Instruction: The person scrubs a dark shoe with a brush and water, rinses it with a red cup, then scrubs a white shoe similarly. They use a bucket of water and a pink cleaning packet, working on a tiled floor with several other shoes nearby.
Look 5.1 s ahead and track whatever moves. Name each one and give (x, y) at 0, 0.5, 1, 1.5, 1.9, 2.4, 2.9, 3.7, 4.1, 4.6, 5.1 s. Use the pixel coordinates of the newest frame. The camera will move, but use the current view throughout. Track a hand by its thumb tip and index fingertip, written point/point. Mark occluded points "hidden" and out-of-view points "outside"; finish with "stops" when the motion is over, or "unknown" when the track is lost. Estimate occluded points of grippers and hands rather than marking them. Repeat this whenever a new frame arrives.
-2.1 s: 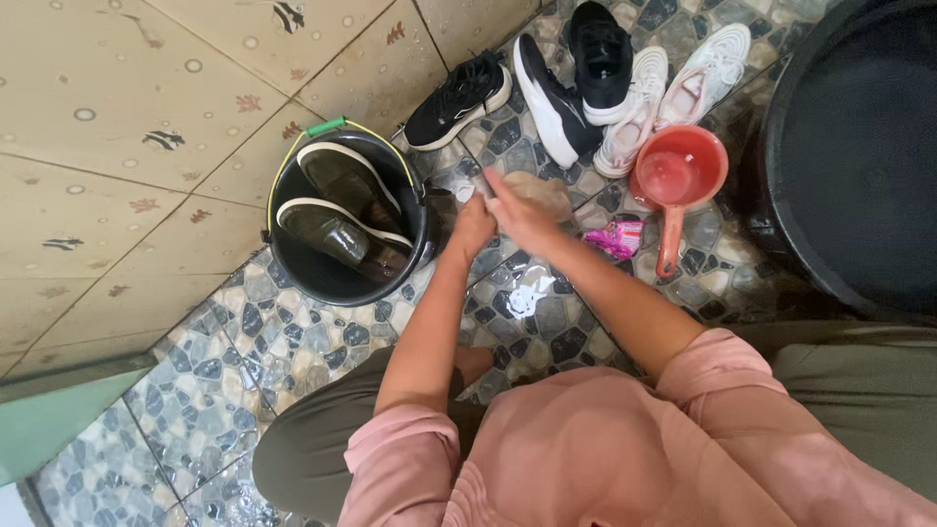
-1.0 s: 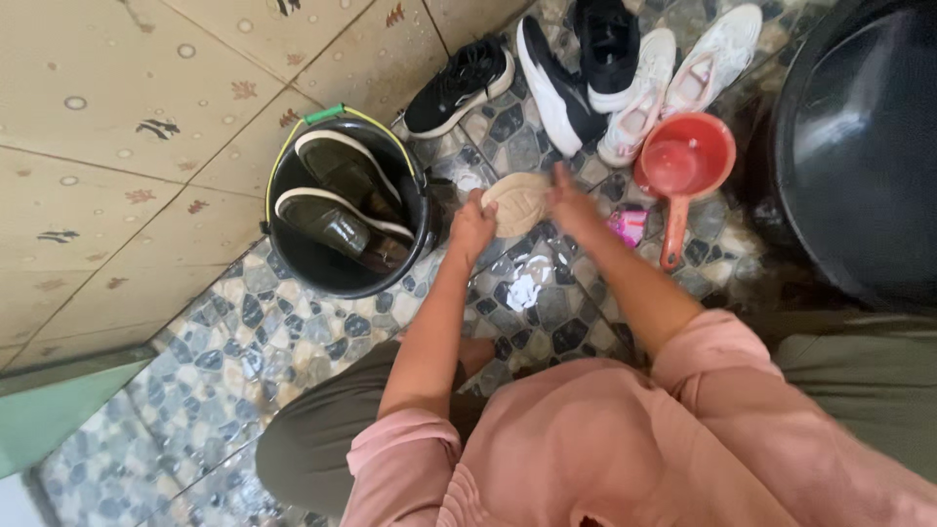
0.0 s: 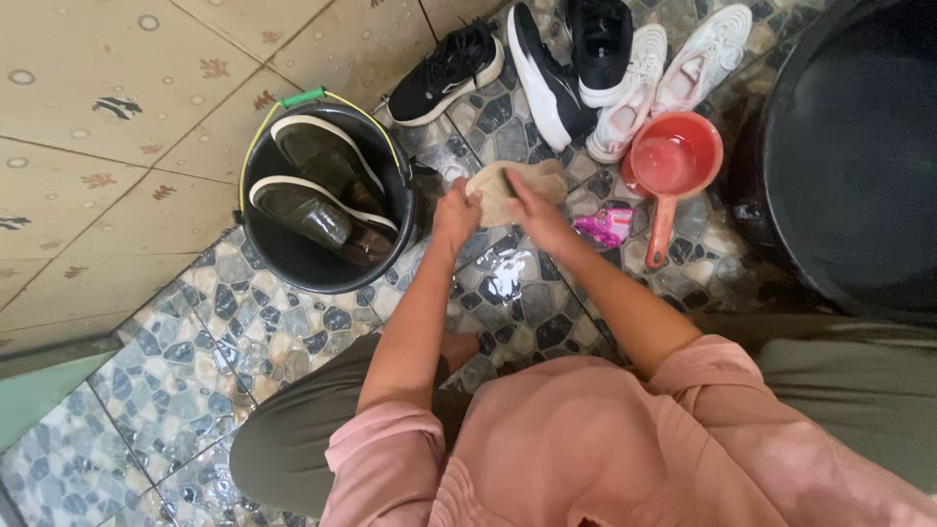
dark shoe with tan sole: (512, 189) (516, 179) (515, 176) (524, 174) (525, 177) (526, 176) (516, 181) (518, 185) (520, 181) (523, 177) (523, 173)
scrub brush: (511, 186) (554, 186) (544, 184) (491, 184) (493, 185) (506, 179) (537, 174) (555, 155) (557, 163) (530, 195) (514, 201)
left hand: (478, 189)/(468, 180) (479, 180)/(466, 168) (480, 175)/(467, 163) (483, 176)/(476, 165) (480, 175)/(477, 170) (499, 199)/(488, 152) (506, 200)/(493, 160) (496, 209)/(492, 163) (495, 203)/(489, 161) (494, 183)/(485, 148) (491, 183)/(481, 150)
right hand: (525, 191)/(527, 158) (534, 208)/(543, 171) (532, 206)/(544, 169) (519, 199)/(523, 162) (518, 196)/(520, 158) (519, 194)/(521, 154) (529, 198)/(535, 156) (532, 172)/(542, 137) (539, 172)/(550, 135) (530, 210)/(536, 169) (526, 214)/(536, 173)

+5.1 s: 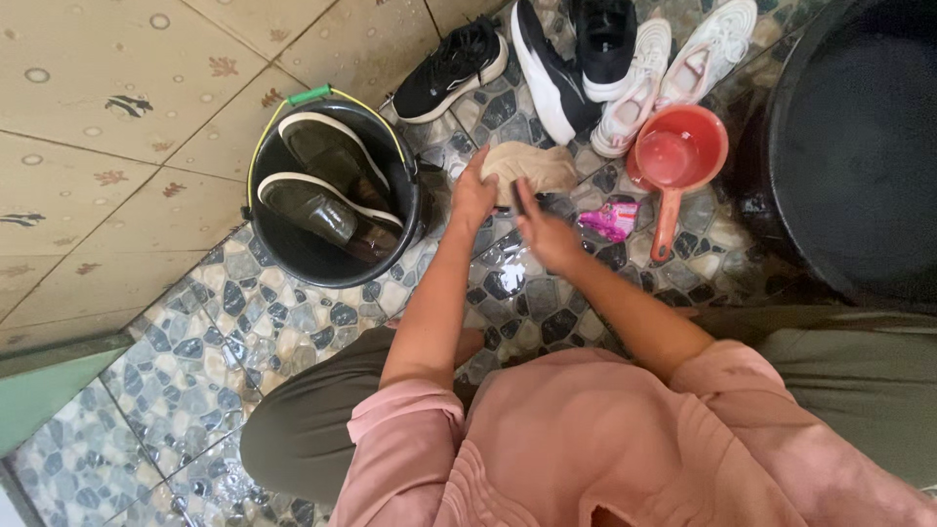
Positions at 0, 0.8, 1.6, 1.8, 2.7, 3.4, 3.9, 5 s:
scrub brush: (518, 198) (521, 174) (521, 172) (537, 160) (576, 184) (568, 176) (571, 177) (573, 186)
pink soap packet: (609, 220) (609, 220) (609, 220) (609, 220) (609, 220) (609, 220) (609, 220) (594, 206)
left hand: (496, 180)/(486, 148) (501, 185)/(491, 160) (497, 191)/(489, 163) (502, 195)/(495, 166) (501, 198)/(495, 176) (491, 177)/(482, 158) (496, 170)/(484, 151) (483, 145)/(473, 129)
right hand: (530, 210)/(540, 171) (536, 192)/(539, 156) (538, 186)/(541, 156) (530, 173)/(534, 140) (588, 163)/(578, 161) (583, 173)/(557, 180) (586, 178)/(574, 179) (581, 195)/(580, 196)

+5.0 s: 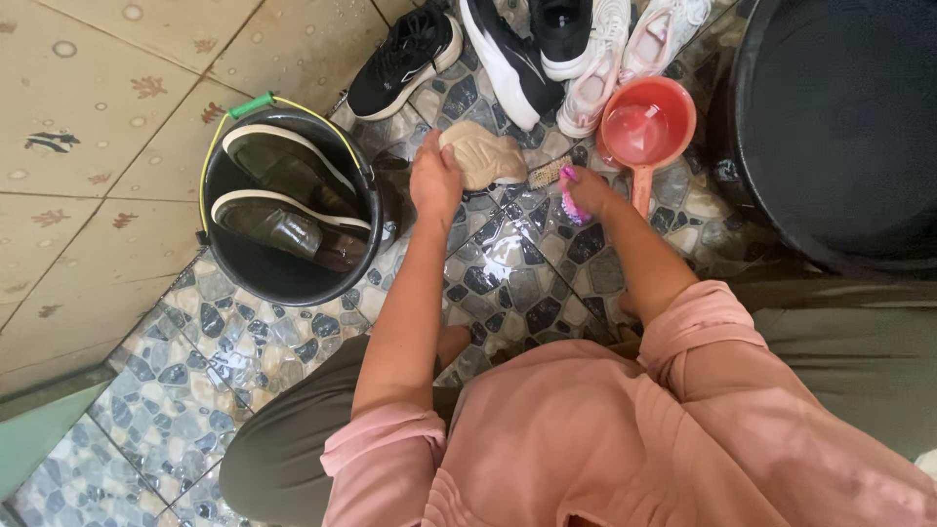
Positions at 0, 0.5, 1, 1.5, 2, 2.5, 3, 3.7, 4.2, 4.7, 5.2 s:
dark shoe with tan sole: (483, 157) (482, 151) (480, 146) (481, 143) (483, 153) (492, 161) (493, 157) (484, 150) (499, 179) stops
scrub brush: (549, 174) (549, 174) (549, 174) (549, 174) (549, 174) (549, 174) (549, 174) (550, 177) (549, 156) (517, 151) (512, 142)
pink soap packet: (572, 198) (572, 197) (568, 193) (566, 189) (569, 204) (569, 206) (565, 199) hidden hidden (607, 255) (607, 255)
left hand: (448, 147)/(436, 130) (451, 145)/(440, 128) (457, 140)/(447, 124) (464, 138)/(452, 120) (465, 142)/(453, 123) (477, 150)/(464, 128) (484, 148)/(471, 129) (465, 143)/(456, 124) (437, 165)/(431, 131) (513, 195)/(509, 132) (488, 181)/(465, 120)
right hand: (561, 180)/(560, 182) (566, 186)/(573, 192) (563, 175)/(566, 182) (557, 175)/(570, 183) (561, 194)/(558, 196) (557, 198)/(568, 184) (557, 181)/(567, 168) (583, 185)/(560, 153) (546, 187)/(548, 170) (521, 185)/(518, 154) (522, 182)/(514, 143)

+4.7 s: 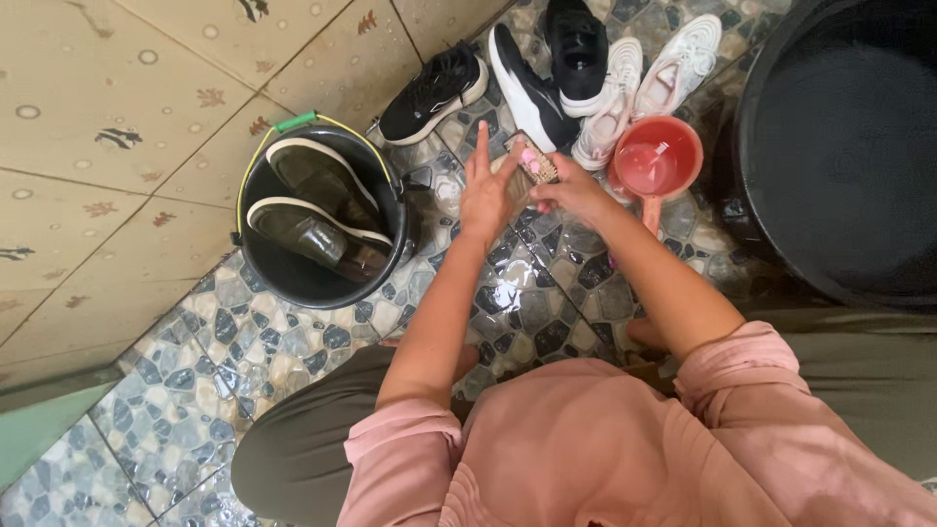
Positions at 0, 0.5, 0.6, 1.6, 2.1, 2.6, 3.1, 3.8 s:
dark shoe with tan sole: (512, 181) (512, 181) (512, 181) (512, 181) (512, 181) (512, 181) (512, 181) (527, 169)
scrub brush: (531, 160) (527, 150) (526, 148) (524, 153) (512, 144) (521, 142) (537, 158) (631, 150)
left hand: (526, 199)/(526, 139) (504, 184)/(489, 125) (505, 173)/(482, 118) (497, 162)/(499, 134) (486, 151)/(485, 123) (498, 147)/(503, 118) (469, 145)/(456, 155) (509, 162)/(496, 151)
right hand: (533, 191)/(531, 165) (534, 188)/(529, 154) (535, 186)/(528, 154) (533, 174)/(528, 139) (583, 190)/(568, 168) (585, 171)/(583, 161) (554, 141)/(535, 148) (636, 142)/(622, 148)

